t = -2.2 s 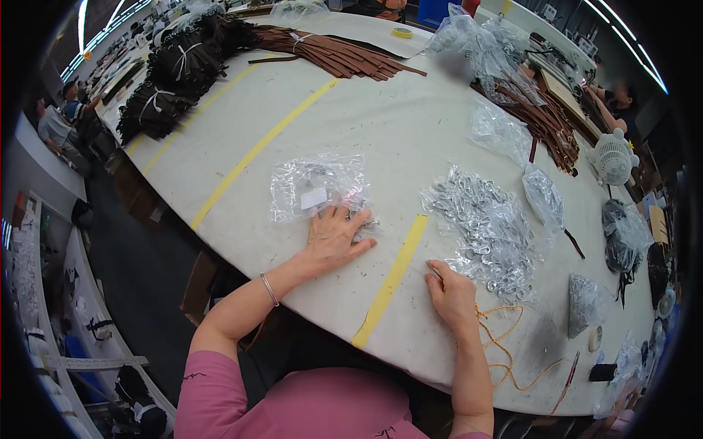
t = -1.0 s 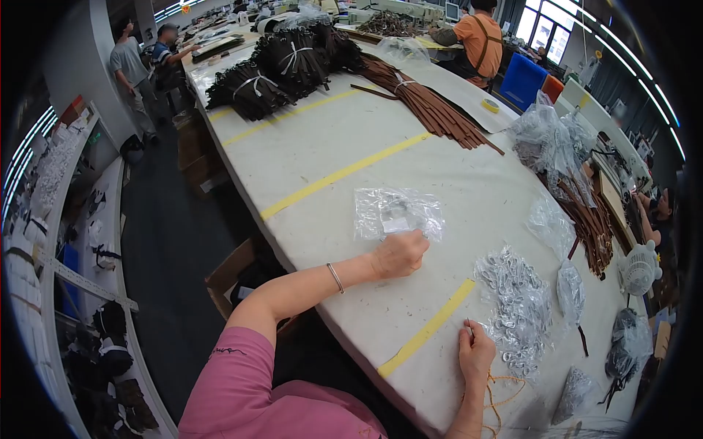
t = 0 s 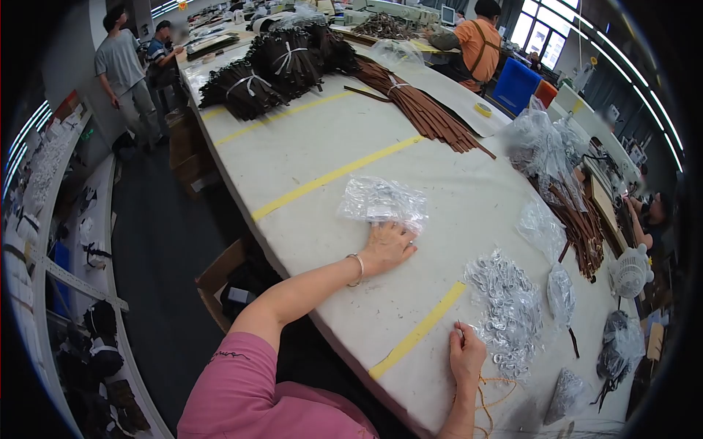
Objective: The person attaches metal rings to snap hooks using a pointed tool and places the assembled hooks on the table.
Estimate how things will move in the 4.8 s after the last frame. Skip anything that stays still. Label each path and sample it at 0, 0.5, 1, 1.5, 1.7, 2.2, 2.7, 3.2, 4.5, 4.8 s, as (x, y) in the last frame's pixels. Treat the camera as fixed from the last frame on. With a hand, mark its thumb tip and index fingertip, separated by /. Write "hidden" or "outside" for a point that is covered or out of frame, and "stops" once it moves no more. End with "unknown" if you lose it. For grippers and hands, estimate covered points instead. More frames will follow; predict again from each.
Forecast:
long needle with orange cord: (459, 330) (501, 335) (484, 337) (476, 335) (472, 335) (507, 378) (492, 374) (513, 337) (488, 325) (493, 331)
small clear plastic wrapper: hidden (484, 331) (476, 326) (462, 330) (462, 326) (466, 310) (466, 309) stops
left hand: (412, 248)/(412, 232) (462, 299)/(470, 283) (476, 309)/(471, 312) (458, 338)/(460, 332) (455, 329)/(453, 326) (460, 312)/(458, 307) (460, 311)/(458, 305) (459, 307)/(457, 300) (465, 328)/(465, 331) (465, 324)/(460, 330)
right hand: (455, 335)/(459, 326) (492, 333)/(494, 330) (474, 334)/(475, 328) (468, 334)/(465, 345) (469, 343)/(470, 343) (502, 381)/(512, 373) (483, 378)/(492, 367) (507, 338)/(511, 338) (476, 327)/(475, 328) (477, 330)/(475, 330)

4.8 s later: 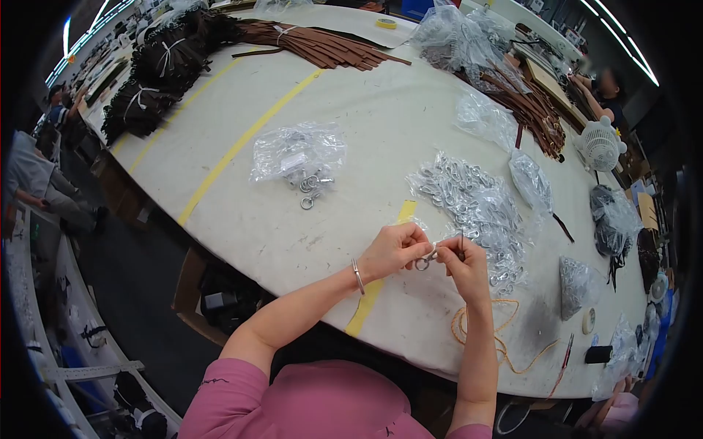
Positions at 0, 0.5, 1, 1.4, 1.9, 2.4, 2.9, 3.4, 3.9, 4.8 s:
long needle with orange cord: (461, 245) (466, 239) (462, 240) (464, 240) (464, 243) (463, 248) (442, 261) (435, 260) (434, 261) (457, 261)
silver snap hook with ring: (427, 260) (432, 257) (432, 255) (431, 251) (430, 256) (430, 252) (424, 260) (430, 254) (425, 264) (364, 211)
left hand: (426, 247)/(423, 255) (429, 254)/(429, 260) (430, 251)/(429, 259) (428, 249)/(429, 254) (428, 250)/(432, 253) (428, 256)/(428, 257) (426, 249)/(426, 260) (427, 258)/(430, 257) (430, 257)/(427, 263) (372, 210)/(355, 211)
right hand: (442, 249)/(441, 250) (444, 238)/(441, 245) (441, 241)/(439, 246) (441, 246)/(440, 244) (438, 252)/(435, 244) (436, 250)/(436, 245) (435, 263)/(431, 244) (438, 264)/(429, 243) (446, 266)/(436, 244) (456, 267)/(462, 262)

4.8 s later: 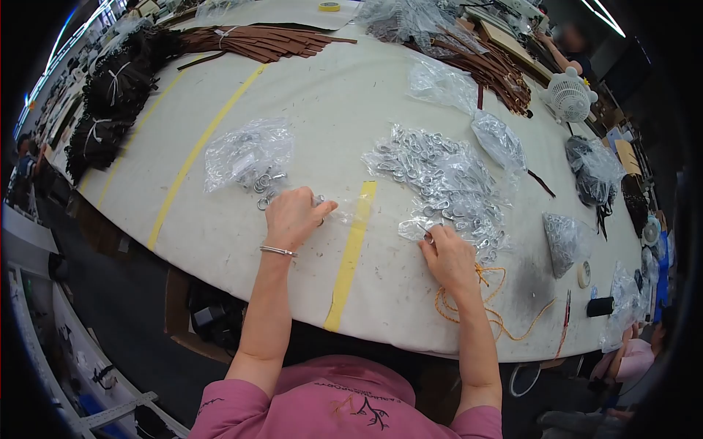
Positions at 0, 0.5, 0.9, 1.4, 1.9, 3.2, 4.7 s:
long needle with orange cord: (428, 236) (446, 225) (445, 226) (434, 226) (440, 231) (447, 216) (441, 225)
silver snap hook with ring: (421, 232) (416, 250) (413, 235) (413, 229) (406, 230) (411, 245) (408, 252)
left hand: (327, 199)/(311, 203) (408, 235)/(411, 227) (406, 238)/(409, 241) (411, 244)/(406, 240) (407, 231)/(409, 240) (408, 239)/(415, 249) (408, 246)/(404, 245)
right hand: (428, 243)/(435, 236) (436, 236)/(434, 244) (428, 231)/(425, 234) (416, 237)/(415, 242) (416, 241)/(419, 246) (425, 225)/(426, 229) (417, 237)/(420, 232)

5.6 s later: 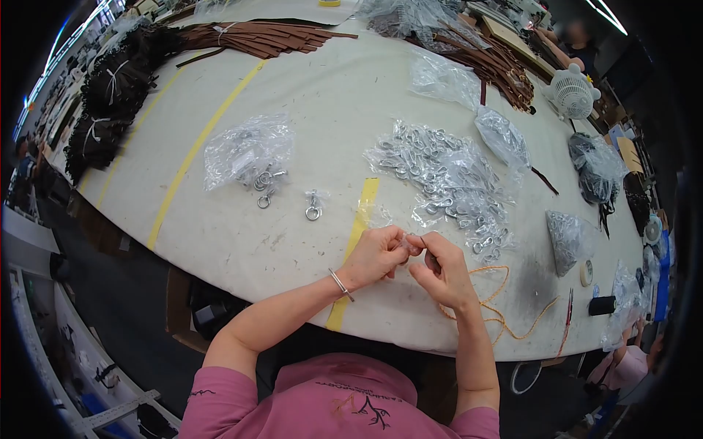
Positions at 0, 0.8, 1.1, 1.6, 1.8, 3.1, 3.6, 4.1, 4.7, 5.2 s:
long needle with orange cord: (426, 256) (428, 252) (416, 246) (494, 279) (453, 286) (496, 276) (492, 260) (459, 236) (439, 236) (445, 227)
silver snap hook with ring: (405, 245) (413, 256) (409, 259) (408, 262) (419, 276) (280, 205) stops
silver snap hook with ring: hidden hidden hidden hidden hidden hidden hidden (415, 253) (413, 247) (412, 268)
left hand: (411, 249)/(410, 248) (411, 247)/(417, 250) (417, 249)/(413, 257) (418, 259)/(415, 266) (426, 273)/(424, 277) (391, 257)/(400, 221) (398, 230)/(405, 194) (410, 251)/(412, 248) (406, 241)/(405, 237) (397, 228)/(394, 226)
right hand: (418, 255)/(415, 248) (430, 258)/(420, 238) (429, 257)/(421, 237) (494, 289)/(493, 277) (463, 295)/(458, 274) (496, 286)/(505, 280) (488, 268)/(493, 263) (441, 249)/(440, 246) (418, 247)/(418, 244) (421, 241)/(423, 231)

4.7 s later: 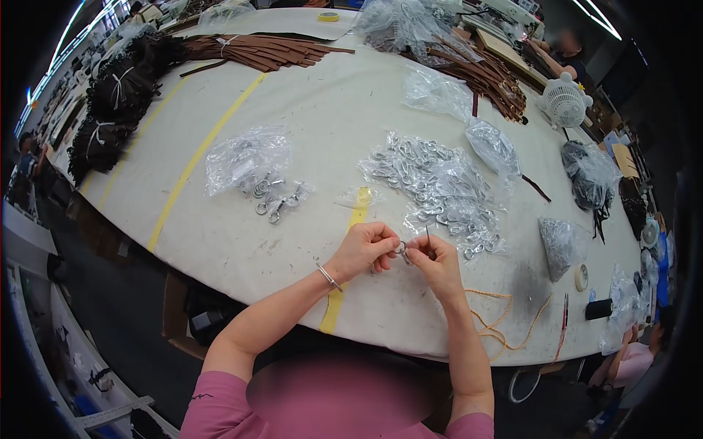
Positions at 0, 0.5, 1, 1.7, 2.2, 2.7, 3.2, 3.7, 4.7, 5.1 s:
long needle with orange cord: (428, 240) (434, 232) (431, 251) (425, 270) (439, 239) (423, 246) (415, 259) (409, 254) (413, 252) (408, 261)
silver snap hook with ring: (403, 251) (403, 272) (413, 269) (402, 251) (397, 243) (401, 244) (397, 252) (404, 251) (405, 248) (389, 252)
left hand: (396, 245)/(396, 242) (388, 233)/(385, 231) (381, 219)/(386, 225) (384, 222)/(390, 230) (398, 242)/(402, 250) (398, 242)/(397, 244) (400, 249)/(399, 252) (400, 254)/(399, 250) (402, 254)/(403, 252) (382, 255)/(378, 254)
right hand: (408, 251)/(408, 249) (411, 245)/(413, 236) (421, 265)/(424, 261) (412, 262)/(418, 262) (412, 247)/(417, 245) (405, 250)/(406, 251) (409, 255)/(408, 245) (413, 260)/(405, 244) (415, 261)/(410, 238) (422, 267)/(416, 253)

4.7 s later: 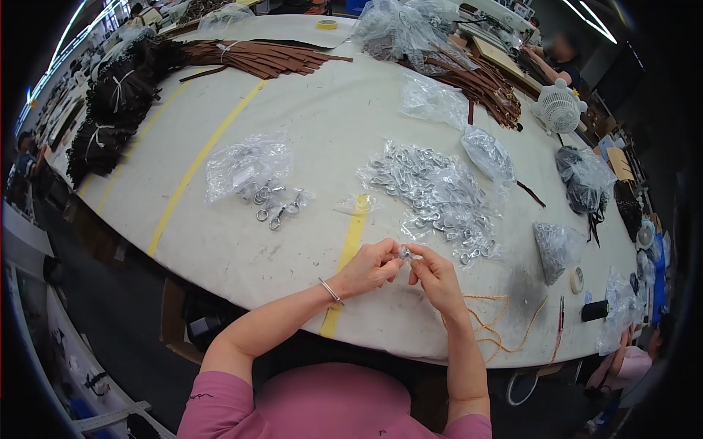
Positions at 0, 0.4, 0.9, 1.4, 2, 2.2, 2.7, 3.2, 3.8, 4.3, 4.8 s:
long needle with orange cord: (411, 257) (406, 266) (413, 272) (414, 263) (420, 228) (423, 232) (416, 238) (431, 230) (435, 238) stops
silver snap hook with ring: (403, 254) (388, 257) (316, 242) (254, 228) stops
silver snap hook with ring: hidden hidden hidden hidden (413, 238) (401, 256) (387, 247) (400, 238) (412, 242) (399, 237) (393, 258)
left hand: (400, 259)/(401, 257) (381, 260)/(377, 260) (251, 218)/(245, 210) (354, 213)/(351, 208) (386, 243)/(394, 216) (405, 255)/(404, 239) (386, 232)/(387, 234) (390, 234)/(392, 237) (381, 225)/(375, 233) (396, 241)/(398, 253) (400, 252)/(398, 261)
right hand: (413, 266)/(407, 244) (420, 272)/(414, 258) (421, 278)/(421, 280) (418, 271)/(421, 271) (422, 239)/(424, 238) (419, 244)/(420, 247) (405, 248)/(404, 250) (412, 239)/(411, 244) (422, 247)/(422, 252) (403, 248)/(407, 247) (407, 247)/(404, 241)

